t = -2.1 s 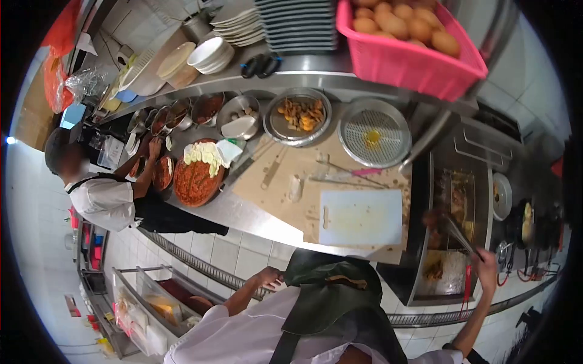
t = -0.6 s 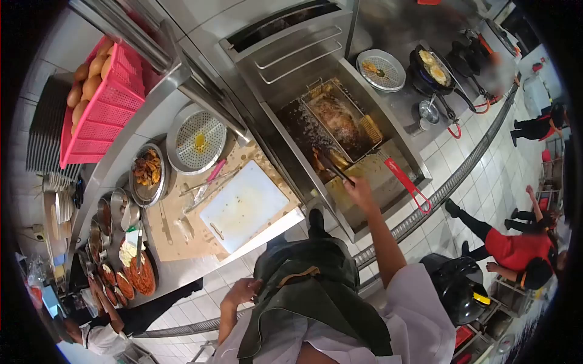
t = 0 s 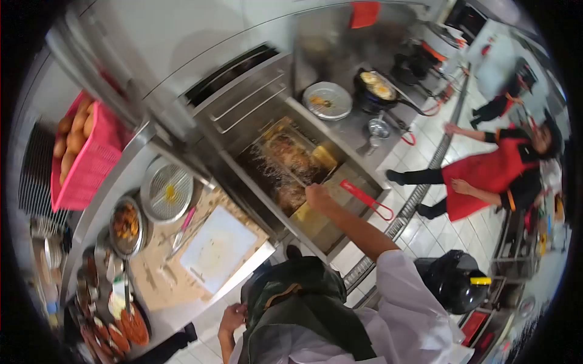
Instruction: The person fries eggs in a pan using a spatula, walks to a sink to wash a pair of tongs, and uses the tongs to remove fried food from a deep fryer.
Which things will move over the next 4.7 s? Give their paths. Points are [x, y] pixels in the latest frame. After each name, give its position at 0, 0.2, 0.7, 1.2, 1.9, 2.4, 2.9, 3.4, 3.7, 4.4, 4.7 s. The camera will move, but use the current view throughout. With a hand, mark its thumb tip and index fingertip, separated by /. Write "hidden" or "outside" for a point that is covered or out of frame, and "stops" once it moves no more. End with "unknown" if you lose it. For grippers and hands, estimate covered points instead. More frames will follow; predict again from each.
steel tongs: [296, 185] [303, 191] [316, 218] [322, 216] [185, 231] [177, 295] outside hidden hidden hidden hidden
steel tongs with slotted tips: [180, 238] [180, 238] [180, 238] [180, 238] [180, 238] [149, 286] outside outside hidden hidden hidden
left hand: [246, 302]/[247, 308] [240, 300]/[241, 306] [231, 282]/[229, 284] [207, 289]/[208, 288] [242, 339]/[245, 339] outside outside outside outside unknown
right hand: [309, 193]/[312, 192] [315, 199]/[320, 198] [325, 232]/[329, 231] [331, 225]/[337, 226] [197, 221]/[200, 218] [189, 308]/[194, 302] outside unknown

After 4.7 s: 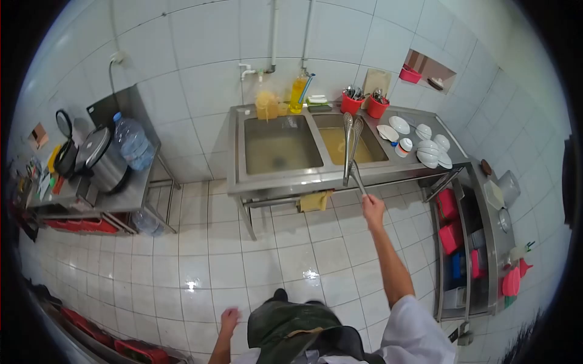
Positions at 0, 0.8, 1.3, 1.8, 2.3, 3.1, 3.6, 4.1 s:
steel tongs: [359, 182] [355, 153] [365, 140] [363, 142] [358, 148] [358, 133] [315, 143] [232, 166]
steel tongs with slotted tips: [350, 146] [344, 153] [342, 156] [339, 157] [334, 166] [325, 163] [294, 193] [235, 247]
left hand: [237, 312]/[237, 311] [339, 150]/[340, 154] [346, 151]/[346, 153] [346, 151]/[344, 155] [342, 151]/[341, 155] [336, 153]/[328, 152] unknown
right hand: [365, 194]/[364, 200] [359, 153]/[359, 155] [371, 141]/[371, 143] [370, 144]/[370, 146] [365, 149]/[366, 151] [365, 139]/[364, 141] unknown

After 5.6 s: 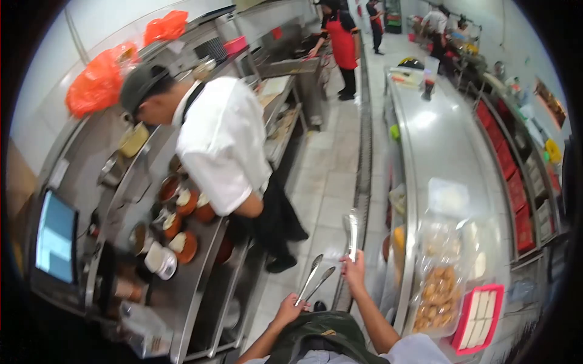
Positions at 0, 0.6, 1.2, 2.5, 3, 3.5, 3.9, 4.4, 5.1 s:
steel tongs: [353, 237] [371, 157] [251, 81] stops
steel tongs with slotted tips: [314, 280] [305, 132] [277, 85] [292, 65] [297, 68] [301, 59] [291, 61] [292, 68] [298, 57]
golden fried chicken chunk: hidden hidden hidden hidden [292, 82] [297, 75] [301, 72] stops
left hand: [305, 299]/[302, 299] [302, 145]/[300, 146] [285, 88]/[284, 89] [295, 60]/[298, 63] [289, 64]/[291, 66] [287, 63]/[290, 66] [294, 63]/[297, 67] [290, 66]/[292, 69] [307, 56]/[308, 59]
right hand: [347, 254]/[350, 250] [367, 160]/[368, 162] [255, 76]/[253, 75] [298, 62]/[298, 63] [302, 64]/[304, 64] [306, 54]/[308, 55] [295, 59]/[296, 59] [299, 65]/[299, 66] [302, 54]/[304, 54]

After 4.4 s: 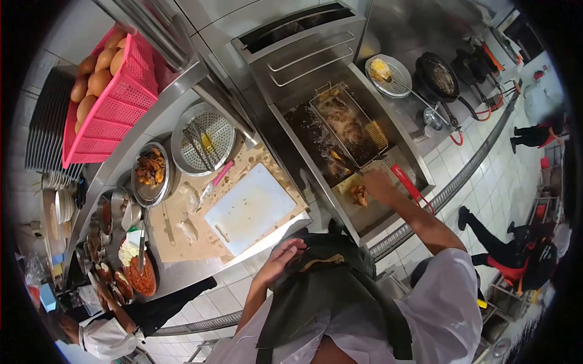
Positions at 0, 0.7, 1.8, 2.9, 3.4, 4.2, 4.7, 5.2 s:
steel tongs with slotted tips: [351, 167] [406, 142] [362, 102] [173, 178] [343, 174] [325, 131] [391, 203] [344, 190]
wire fry basket with red handle: [348, 126] [348, 126] [333, 134] [349, 121] stops
yellow-green fried vegetable piece: hidden hidden [344, 92] [154, 185] [153, 172] stops
brown fried food piece: hidden hidden hidden [311, 124] [311, 124] [310, 119] [381, 191] [146, 162]
left hand: [294, 245]/[302, 240] [383, 235]/[387, 226] [388, 198]/[392, 209] [288, 236]/[295, 230] [344, 197]/[351, 198] [284, 226]/[307, 231] [317, 243]/[332, 244] [253, 260]/[270, 255]
right hand: [370, 181]/[370, 181] [419, 150]/[424, 152] [369, 109]/[367, 115] [183, 177]/[190, 181] [353, 209]/[350, 209] [338, 137]/[341, 150] [404, 219]/[406, 221] [383, 213]/[382, 217]

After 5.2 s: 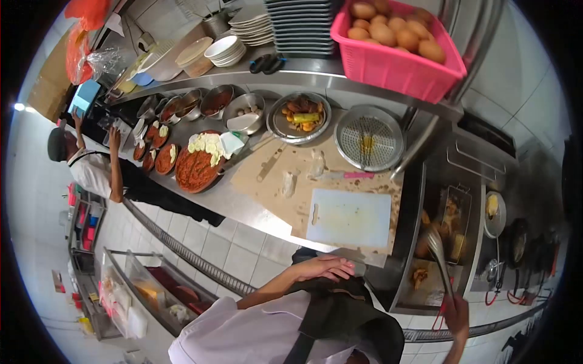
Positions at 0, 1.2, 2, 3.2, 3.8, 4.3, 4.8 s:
steel tongs with slotted tips: [441, 264] [442, 233] [413, 198] [428, 241] [434, 270] [425, 298] [438, 308]
yellow fried slice: [425, 218] [431, 215] [303, 122] stops
bunch of fried chicken pieces: hidden hidden hidden hidden [439, 241] [420, 276] [427, 286]
left hand: [344, 257]/[352, 264] [305, 274]/[307, 276] [296, 257]/[295, 260] [422, 303]/[419, 306] [392, 290]/[392, 298] [393, 292]/[396, 295] [395, 316]/[394, 316]
right hand: [450, 296]/[445, 299] [444, 250]/[443, 249] [422, 226]/[421, 220] [425, 250]/[425, 250] [435, 292]/[434, 296] [433, 316]/[433, 317] [443, 319]/[444, 319]

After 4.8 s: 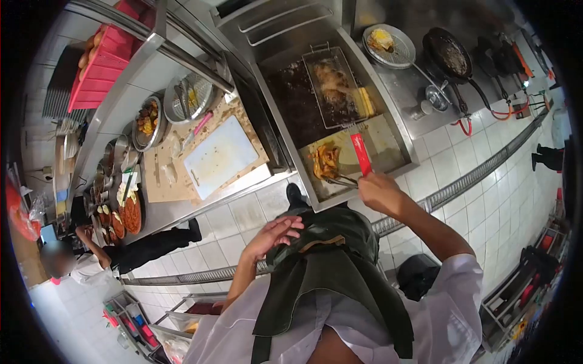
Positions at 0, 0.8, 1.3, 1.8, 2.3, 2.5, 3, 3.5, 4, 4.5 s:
steel tongs with slotted tips: [343, 180] [325, 197] [320, 204] [312, 199] [344, 191] [314, 205] [167, 136] [333, 143] [327, 132] [348, 160]
golden fried chicken chunk: [330, 155] [330, 155] [330, 155] [330, 155] [330, 155] [330, 155] [330, 155] [330, 155] [323, 141] [329, 153]
bunch of fried chicken pieces: [321, 164] [298, 165] [296, 162] [285, 166] [311, 156] [254, 162] [148, 124] stops
left hand: [288, 219]/[298, 217] [217, 198]/[229, 200] [195, 200]/[205, 201] [192, 198]/[204, 200] [202, 202]/[212, 203] [189, 201]/[199, 201] [186, 197]/[196, 195] [239, 198]/[251, 199] [236, 218]/[245, 215] [233, 200]/[243, 197]
right hand: [364, 189]/[367, 188] [335, 221]/[333, 225] [323, 231]/[319, 231] [316, 219]/[314, 224] [343, 207]/[353, 210] [318, 235]/[316, 240] [182, 153]/[188, 149] [363, 168]/[368, 161] [351, 130]/[356, 124] [379, 172]/[384, 172]

